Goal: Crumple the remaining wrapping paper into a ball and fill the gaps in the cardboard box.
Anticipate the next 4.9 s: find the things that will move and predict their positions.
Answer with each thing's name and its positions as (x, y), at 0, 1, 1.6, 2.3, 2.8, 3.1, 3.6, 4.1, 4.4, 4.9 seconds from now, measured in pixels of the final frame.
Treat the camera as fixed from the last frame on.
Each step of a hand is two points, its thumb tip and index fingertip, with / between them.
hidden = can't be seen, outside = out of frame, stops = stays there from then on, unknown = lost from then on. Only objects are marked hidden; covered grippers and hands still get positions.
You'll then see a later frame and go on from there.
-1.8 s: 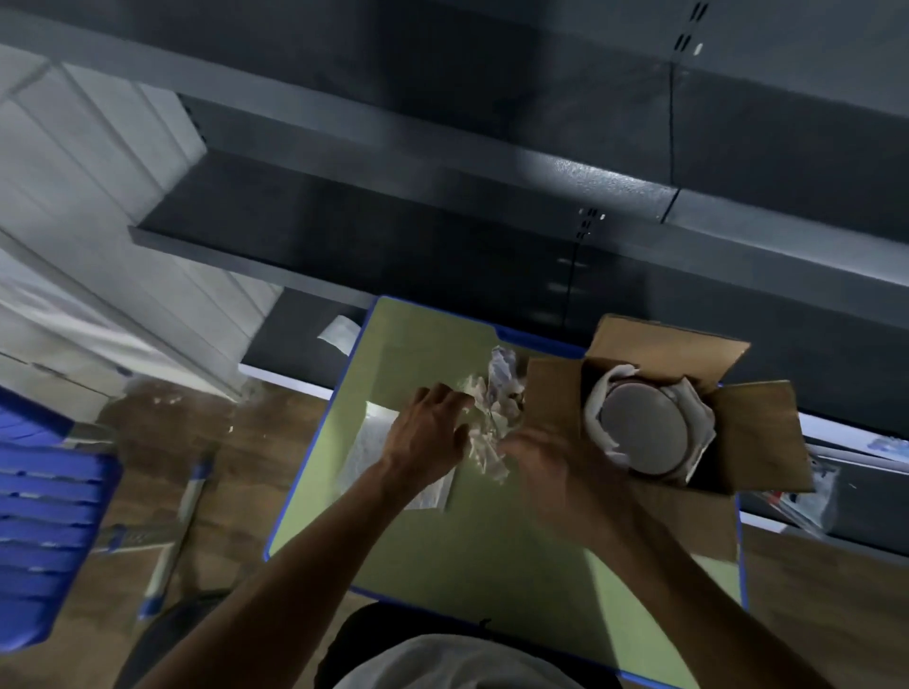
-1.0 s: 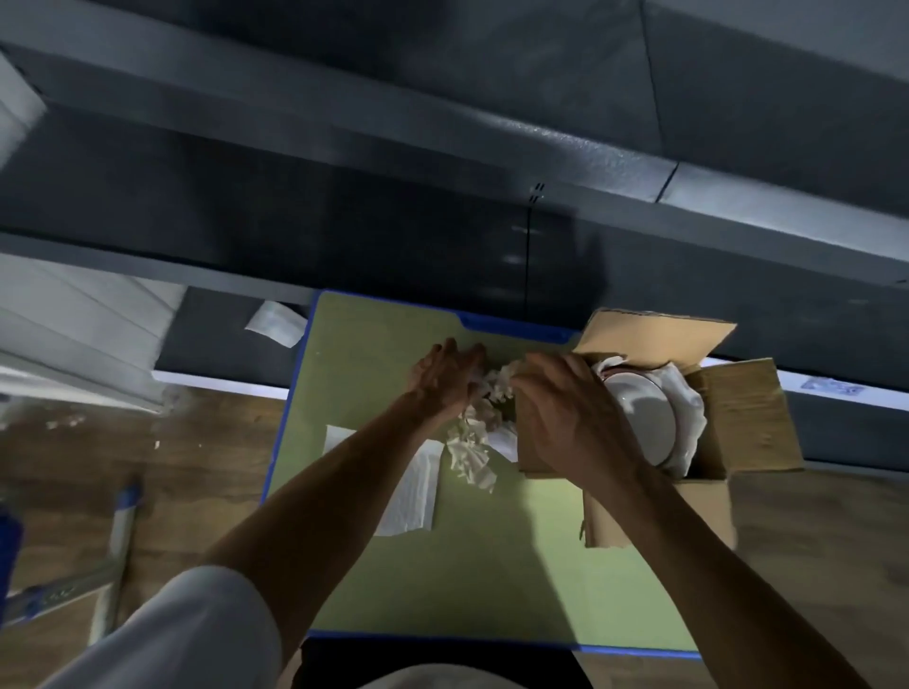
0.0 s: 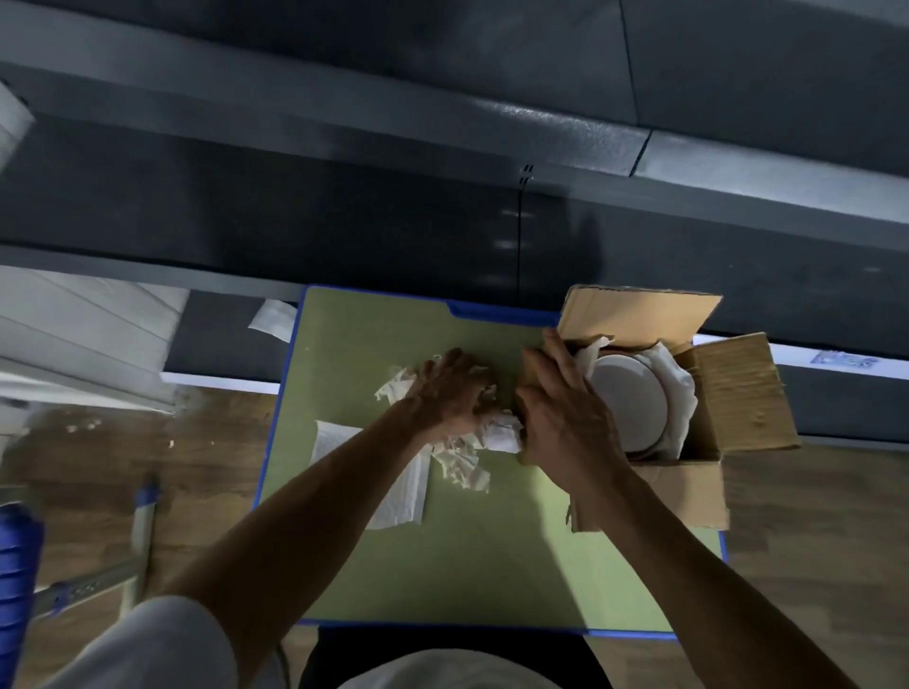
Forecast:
crumpled white paper ball: (500, 433) (425, 458) (405, 461) (523, 553) (694, 512) (733, 465) (889, 421) (893, 394) (845, 392) hidden
crumpled cream paper wad: (398, 385) hidden hidden (351, 412) stops
left hand: (504, 407)/(494, 381) (441, 442)/(441, 397) (409, 407)/(416, 400) (461, 395)/(470, 383) (538, 385)/(531, 352) (579, 350)/(581, 335) (670, 390)/(690, 361) (673, 363)/(670, 368) (675, 367)/(668, 373) (664, 370)/(669, 377)
right hand: (525, 426)/(525, 411) (467, 473)/(454, 447) (448, 489)/(440, 442) (468, 420)/(473, 369) (549, 405)/(548, 344) (593, 376)/(598, 335) (730, 377)/(746, 347) (736, 361)/(738, 340) (687, 369)/(703, 369) (688, 377)/(693, 383)

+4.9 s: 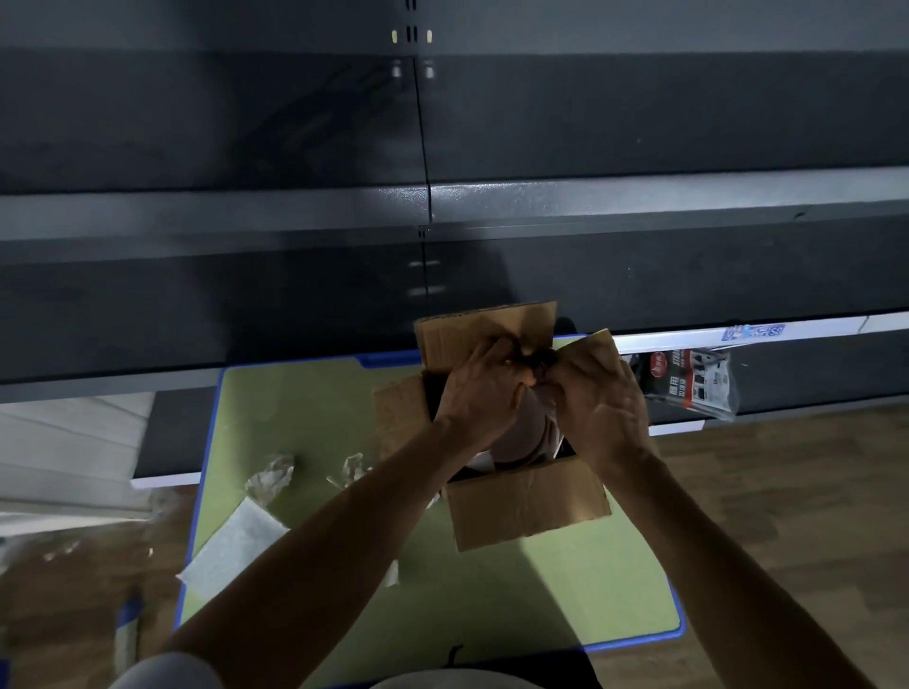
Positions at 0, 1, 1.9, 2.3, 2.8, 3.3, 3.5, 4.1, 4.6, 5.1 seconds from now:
crumpled white paper ball: (425, 493) (425, 493) (425, 493) (421, 488) (433, 478) (451, 461) (582, 419) (576, 410) (559, 431) (557, 411)
left hand: (523, 378)/(532, 384) (530, 396)/(542, 382) (322, 506)/(335, 491) (357, 526)/(373, 490) (356, 513)/(368, 488) (415, 447)/(424, 436) (487, 433)/(495, 423) (541, 426)/(544, 413) (543, 420)/(540, 422) (550, 426)/(547, 424)
right hand: (542, 380)/(553, 385) (582, 423)/(565, 414) (366, 552)/(357, 532) (421, 573)/(407, 516) (358, 555)/(365, 497) (429, 480)/(434, 455) (563, 434)/(583, 400) (582, 423)/(584, 400) (566, 445)/(554, 434) (565, 440)/(565, 436)

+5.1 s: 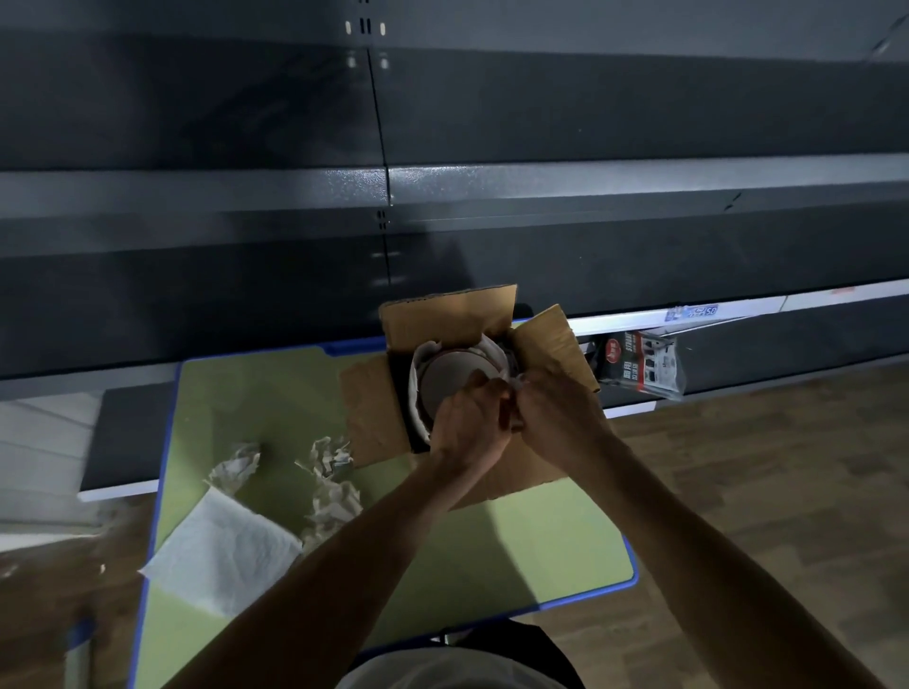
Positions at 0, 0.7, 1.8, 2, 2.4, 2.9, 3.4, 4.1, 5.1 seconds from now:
crumpled off-white paper wad: (337, 499) (337, 499) (337, 499) (337, 499) (337, 499) (337, 499) (330, 517) (328, 499) (441, 349)
left hand: (510, 393)/(507, 394) (514, 392)/(513, 396) (504, 397)/(513, 400) (506, 398)/(514, 400) (494, 420)/(502, 414) (264, 499)/(273, 482) (312, 501)/(308, 474) (302, 497)/(306, 492) (415, 391)/(405, 372)
right hand: (524, 407)/(524, 404) (522, 429)/(529, 429) (558, 416)/(542, 421) (540, 406)/(529, 414) (527, 416)/(522, 425) (348, 538)/(308, 532) (332, 559)/(330, 494) (316, 517)/(332, 483) (428, 354)/(428, 333)

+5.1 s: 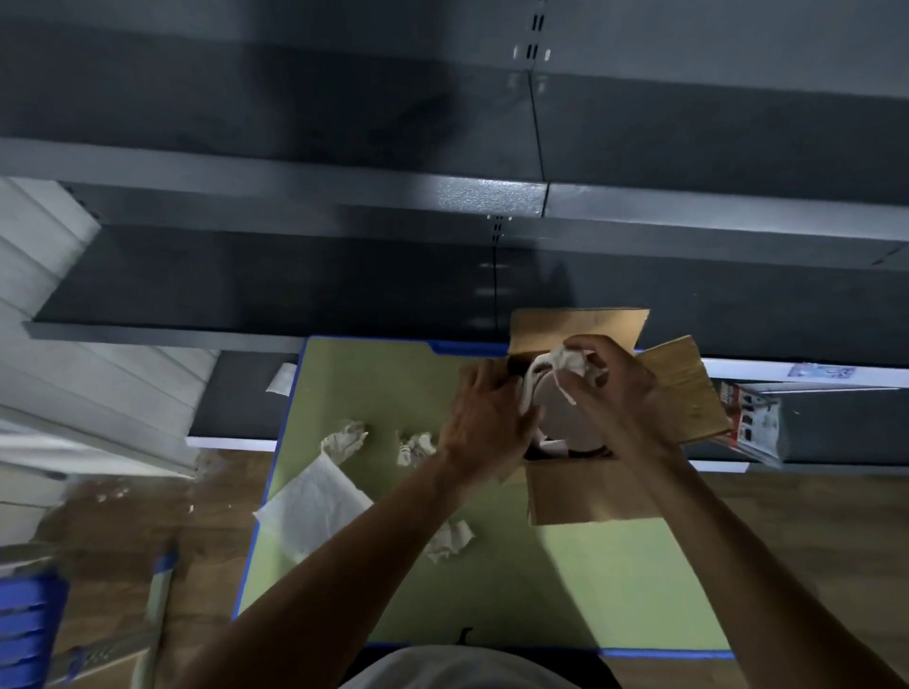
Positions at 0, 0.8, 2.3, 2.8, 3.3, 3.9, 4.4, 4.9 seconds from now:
crumpled off-white paper wad: (571, 364) (518, 379) (525, 390) (518, 383) (529, 387) hidden hidden hidden
small crumpled off-white paper wad: (416, 449) (416, 449) (416, 449) (416, 449) (416, 449) (416, 449) (415, 449) (395, 437)
left hand: (538, 401)/(527, 380) (537, 405)/(533, 403) (548, 423)/(542, 402) (543, 434)/(542, 423) (538, 443)/(544, 421) (449, 449)/(456, 447) (366, 465)/(375, 446) (376, 442)/(387, 430)
right hand: (561, 366)/(564, 346) (530, 370)/(530, 369) (546, 398)/(523, 384) (535, 413)/(515, 400) (530, 433)/(523, 411) (489, 433)/(458, 414) (410, 511)/(393, 439) (395, 453)/(392, 432)

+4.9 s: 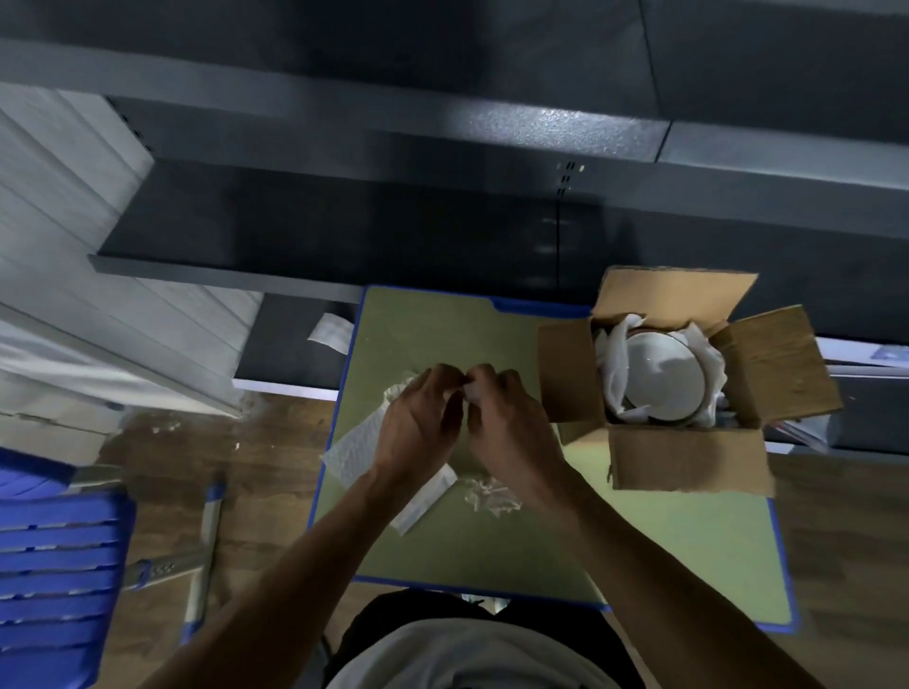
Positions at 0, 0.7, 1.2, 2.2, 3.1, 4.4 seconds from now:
small crumpled off-white paper wad: (467, 392) (653, 392) (664, 391) (621, 396) (618, 404) hidden
left hand: (453, 395)/(465, 384) (623, 398)/(628, 383) (633, 389)/(632, 384) (626, 373)/(628, 370) (627, 376)/(625, 372) (643, 435)/(625, 414)
right hand: (473, 408)/(470, 386) (658, 414)/(663, 376) (674, 412)/(683, 371) (635, 447)/(613, 414) (644, 470)/(608, 427) (657, 438)/(662, 443)

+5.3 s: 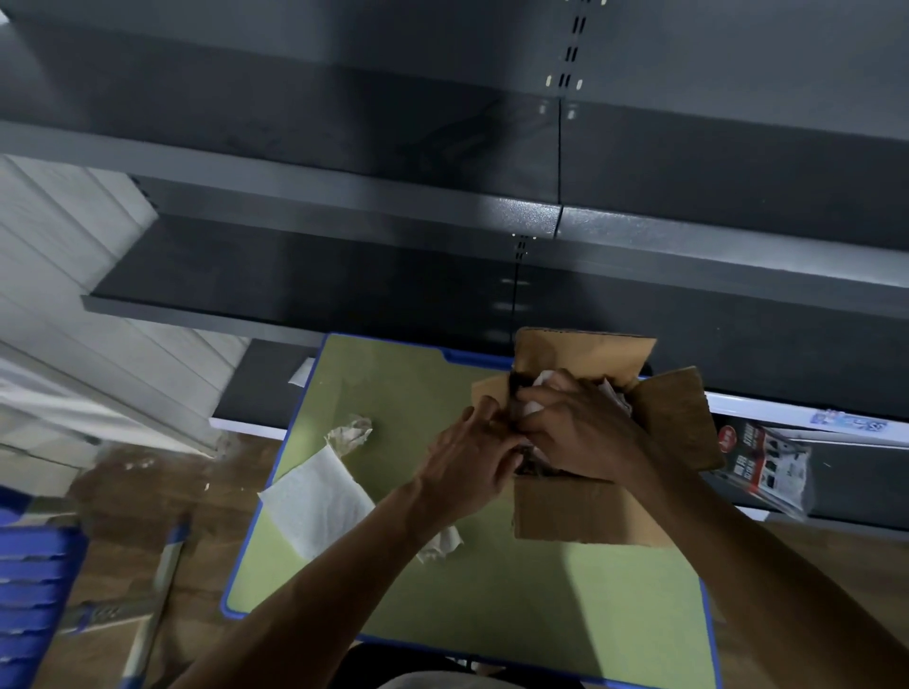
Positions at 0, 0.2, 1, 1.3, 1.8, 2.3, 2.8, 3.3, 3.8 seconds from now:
crumpled beige paper wad: (442, 544) (442, 544) (442, 544) (422, 534) (479, 466) (652, 436) (631, 444) stops
left hand: (524, 455)/(531, 440) (522, 453)/(530, 438) (393, 477)/(408, 471) (401, 495)/(416, 482) (460, 426)/(472, 419) (621, 451)/(621, 436) (613, 439)/(610, 456) (621, 462)/(619, 460) (646, 447)/(627, 459)
right hand: (522, 437)/(521, 433) (521, 440)/(524, 441) (429, 562)/(415, 538) (436, 567)/(427, 544) (477, 488)/(477, 443) (656, 442)/(668, 417) (641, 456)/(640, 432) (638, 501)/(638, 483) (647, 531)/(638, 511)

